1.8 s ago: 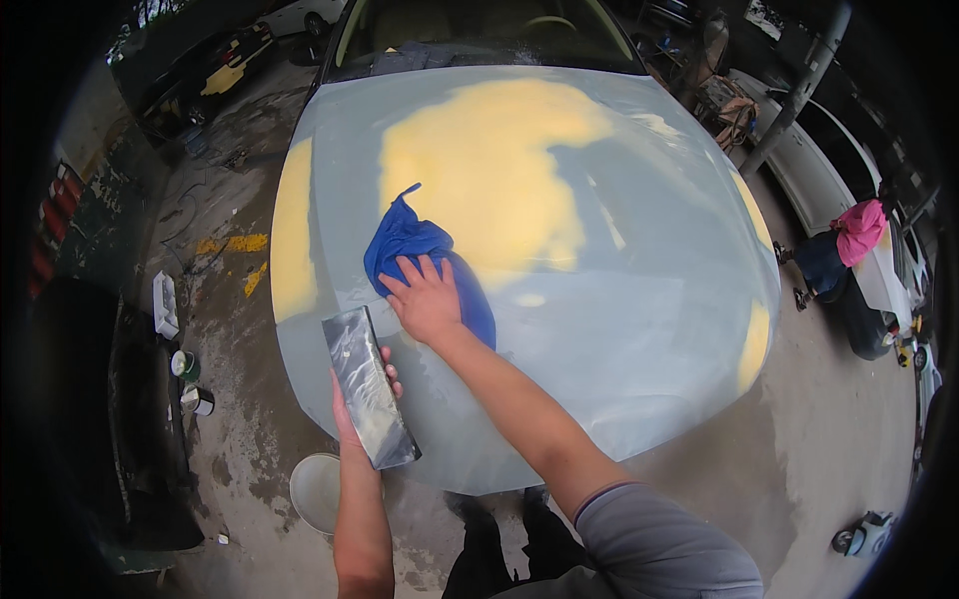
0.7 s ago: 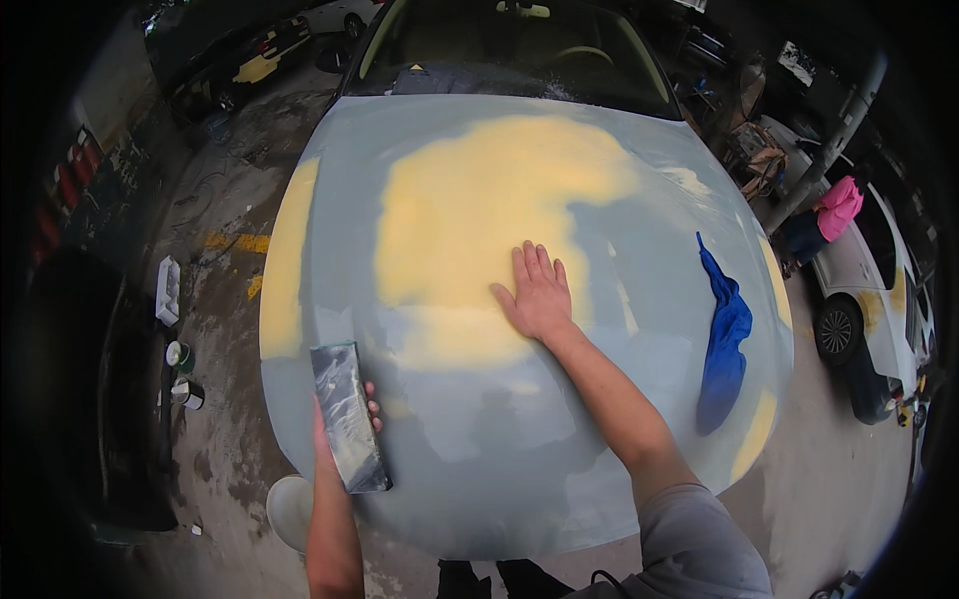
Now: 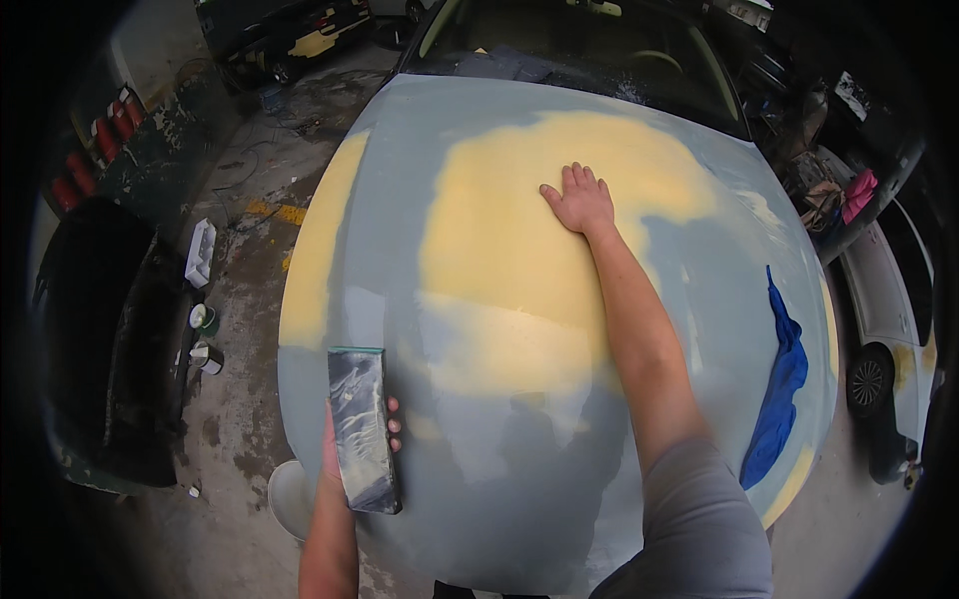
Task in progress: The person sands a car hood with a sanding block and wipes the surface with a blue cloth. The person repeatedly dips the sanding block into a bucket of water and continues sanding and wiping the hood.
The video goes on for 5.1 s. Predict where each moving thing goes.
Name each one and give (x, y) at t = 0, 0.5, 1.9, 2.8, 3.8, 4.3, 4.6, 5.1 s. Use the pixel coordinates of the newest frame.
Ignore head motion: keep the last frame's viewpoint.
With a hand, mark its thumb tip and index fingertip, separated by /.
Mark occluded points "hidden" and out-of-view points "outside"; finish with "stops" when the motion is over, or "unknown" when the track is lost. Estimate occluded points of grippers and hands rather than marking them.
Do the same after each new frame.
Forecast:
black sanding block: (363, 430) (371, 422) (371, 416) (349, 381) (353, 379) (519, 474) (682, 496) (764, 546)
left hand: (321, 395)/(373, 382) (332, 387)/(385, 376) (332, 376)/(389, 369) (319, 344)/(363, 333) (318, 347)/(362, 333) (475, 430)/(542, 422) (698, 457)/(720, 449) (742, 477)/(772, 438)
right hand: (544, 187)/(570, 166) (546, 388)/(577, 339) (485, 312)/(517, 265) (427, 269)/(461, 226) (418, 416)/(439, 362) (563, 472)/(543, 462) (700, 500)/(660, 482) (774, 566)/(759, 535)

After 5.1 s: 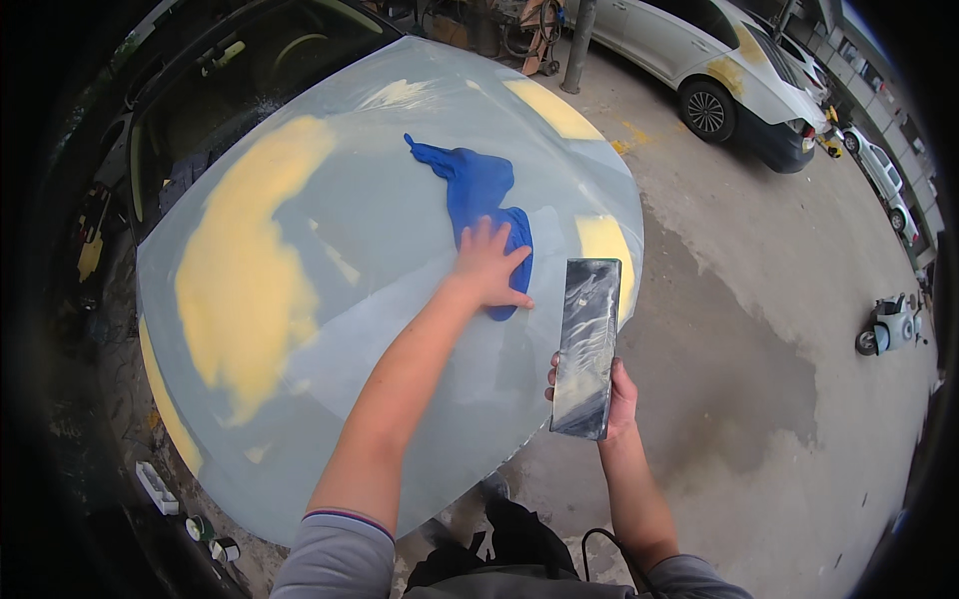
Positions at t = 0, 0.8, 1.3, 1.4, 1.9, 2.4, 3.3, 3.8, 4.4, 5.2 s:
blue cloth: (482, 202) (228, 358) (190, 320) (182, 316) (231, 268) (195, 351) (186, 360) (182, 366) (190, 349) (183, 361)
black sanding block: (586, 347) (284, 294) (268, 336) (275, 364) (255, 346) (246, 348) (245, 414) (253, 408) (251, 294) (264, 347)
left hand: (519, 304)/(523, 250) (225, 398)/(207, 375) (172, 330)/(166, 331) (160, 320)/(155, 324) (184, 303)/(180, 286) (196, 379)/(182, 366) (182, 379)/(171, 372) (180, 382)/(168, 376) (185, 368)/(174, 362) (182, 380)/(170, 373)
right hand: (620, 357)/(570, 341) (290, 321)/(280, 283) (271, 355)/(254, 325) (279, 382)/(259, 354) (246, 368)/(242, 349) (240, 359)/(227, 341) (248, 426)/(231, 409) (257, 421)/(238, 404) (245, 304)/(238, 284) (264, 361)/(250, 341)

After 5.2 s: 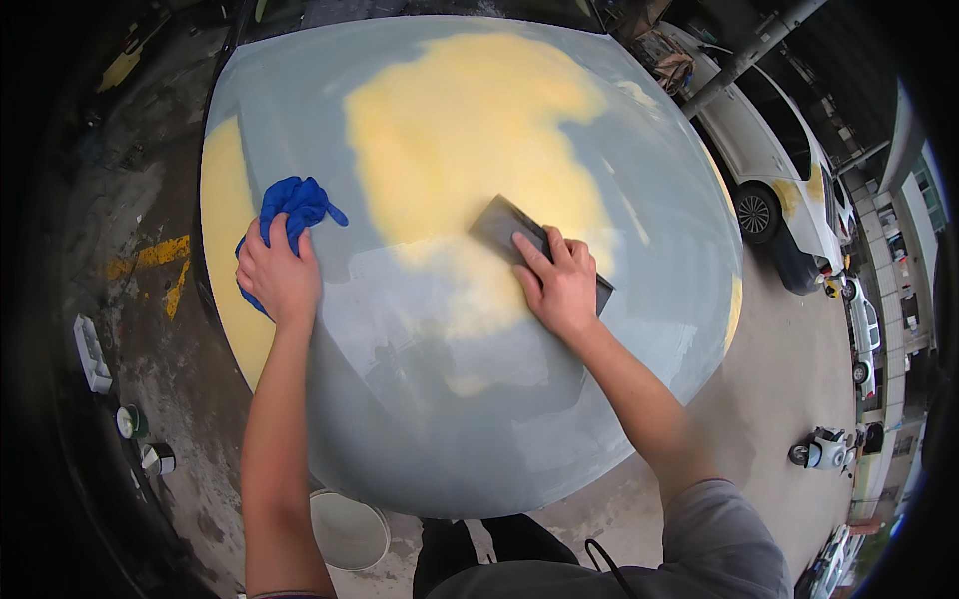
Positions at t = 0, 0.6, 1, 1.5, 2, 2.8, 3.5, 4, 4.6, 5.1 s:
blue cloth: (291, 210) (319, 198) (309, 201) (309, 203) (310, 200) (281, 215) (319, 197) (320, 196) (294, 212) (293, 210)
black sanding block: (541, 256) (628, 186) (625, 172) (624, 164) (620, 163) (585, 243) (570, 167) (543, 177) (468, 283) (474, 301)
left hand: (300, 236)/(279, 217) (327, 224)/(306, 205) (315, 226)/(295, 207) (315, 231)/(294, 211) (312, 224)/(293, 206) (288, 242)/(266, 224) (326, 221)/(305, 202) (331, 221)/(309, 201) (308, 236)/(288, 215) (307, 236)/(288, 216)
right hand: (521, 270)/(517, 238) (608, 189)/(611, 167) (610, 170)/(609, 148) (609, 161)/(607, 139) (604, 168)/(602, 146) (570, 265)/(563, 233) (546, 172)/(543, 147) (521, 178)/(518, 152) (449, 295)/(434, 265) (452, 316)/(439, 286)

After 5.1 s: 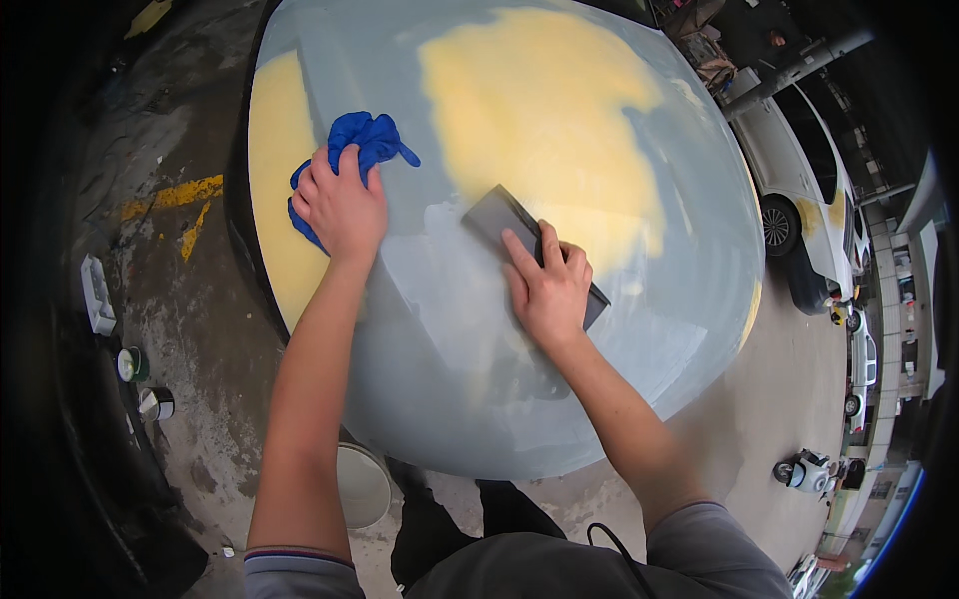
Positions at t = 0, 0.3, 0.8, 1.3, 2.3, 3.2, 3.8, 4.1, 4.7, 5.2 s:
blue cloth: (357, 144) (383, 131) (383, 135) (373, 138) (356, 145) (662, 206) (390, 50) (394, 51) (399, 46) (406, 45)
black sanding block: (536, 259) (579, 154) (605, 170) (601, 195) (556, 239) (539, 282) (552, 259) (575, 257) (523, 274) (559, 248)
left hand: (369, 172)/(350, 149) (392, 161)/(373, 138) (389, 163)/(370, 141) (382, 165)/(363, 141) (367, 173)/(344, 140) (645, 197)/(654, 173) (394, 95)/(389, 62) (399, 87)/(390, 60) (420, 74)/(407, 51) (428, 74)/(416, 51)
right hand: (511, 271)/(505, 239) (554, 163)/(554, 135) (582, 181)/(582, 152) (586, 201)/(585, 173) (529, 245)/(528, 212) (504, 269)/(511, 235) (529, 268)/(534, 234) (549, 261)/(562, 230) (500, 283)/(499, 248) (533, 256)/(539, 222)

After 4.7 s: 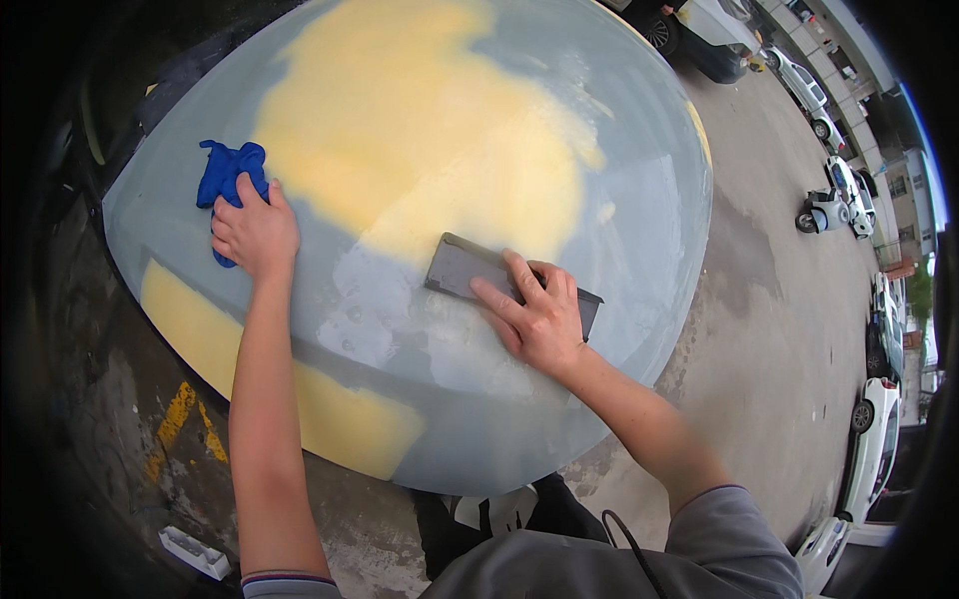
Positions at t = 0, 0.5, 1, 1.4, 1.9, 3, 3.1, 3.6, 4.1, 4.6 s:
black sanding block: (512, 288) (523, 240) (525, 204) (522, 252) (511, 198) (546, 187) (536, 274) (552, 259) (573, 254) (556, 251)
right hand: (499, 308)/(476, 285) (506, 262)/(489, 232) (507, 221)/(494, 190) (504, 278)/(488, 249) (495, 215)/(479, 185) (529, 197)/(520, 166) (518, 297)/(508, 266) (534, 280)/(525, 250) (553, 281)/(545, 250) (531, 276)/(523, 241)

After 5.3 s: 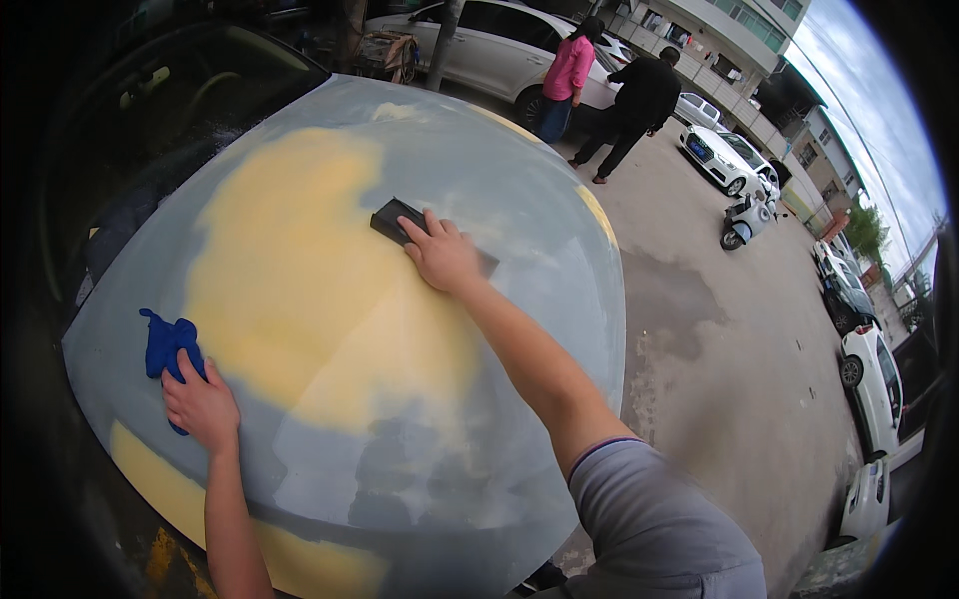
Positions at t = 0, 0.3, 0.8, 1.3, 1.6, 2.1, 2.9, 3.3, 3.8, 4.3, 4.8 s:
blue cloth: (172, 349) (147, 364) (149, 363) (151, 366) (171, 340) (169, 342) (153, 362) (153, 364) (149, 363) (153, 364) (157, 360)
black sanding block: (433, 240) (422, 399) (419, 403) (418, 412) (414, 251) (403, 268) (423, 409) (424, 387) (412, 366) (397, 345) (396, 327)
left hand: (201, 361)/(176, 349) (177, 373)/(153, 362) (184, 376)/(159, 364) (189, 379)/(163, 367) (205, 351)/(179, 338) (204, 352)/(177, 339) (188, 371)/(163, 358) (187, 374)/(162, 361) (185, 376)/(160, 363) (189, 373)/(164, 361) (195, 367)/(168, 354)
right hand: (409, 249)/(405, 220) (402, 424)/(380, 388) (408, 426)/(382, 394) (410, 435)/(380, 405) (392, 260)/(385, 232) (382, 281)/(371, 253) (419, 433)/(395, 410) (414, 406)/(396, 378) (401, 383)/(381, 356) (383, 358)/(367, 331) (383, 336)/(369, 310)

